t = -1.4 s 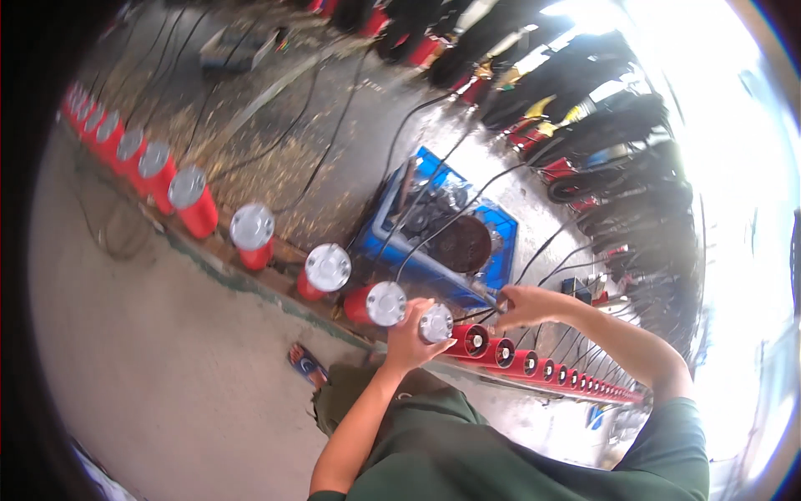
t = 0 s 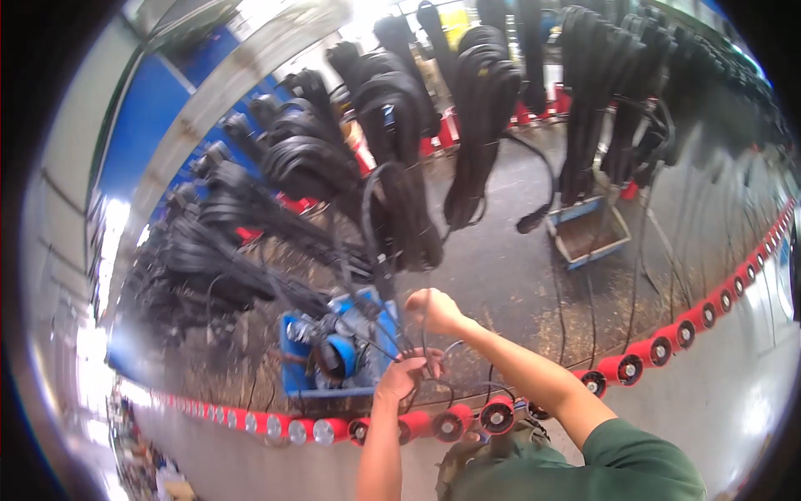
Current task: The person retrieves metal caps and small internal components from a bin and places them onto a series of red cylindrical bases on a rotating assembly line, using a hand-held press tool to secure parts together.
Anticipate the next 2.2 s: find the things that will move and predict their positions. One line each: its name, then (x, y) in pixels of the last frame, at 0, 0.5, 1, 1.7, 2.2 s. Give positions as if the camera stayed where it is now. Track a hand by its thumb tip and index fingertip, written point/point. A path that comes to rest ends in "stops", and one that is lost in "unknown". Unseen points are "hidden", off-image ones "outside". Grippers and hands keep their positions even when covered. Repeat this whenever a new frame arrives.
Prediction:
large blue bin of metal caps: (335, 349) (347, 337) (481, 313) stops
small rectangular tray: (588, 232) (588, 232) (606, 224) (548, 217) (539, 205)
bunch of black power cords: (408, 347) (401, 354) (422, 346) (391, 349) (391, 343)
left hand: (418, 360)/(433, 355) (414, 374)/(413, 376) (427, 369)/(425, 371) (396, 370)/(379, 352) (399, 373)/(399, 366)
right hand: (414, 316)/(410, 312) (382, 318)/(386, 330) (588, 254)/(588, 266) (549, 235)/(551, 240) (600, 267)/(627, 264)

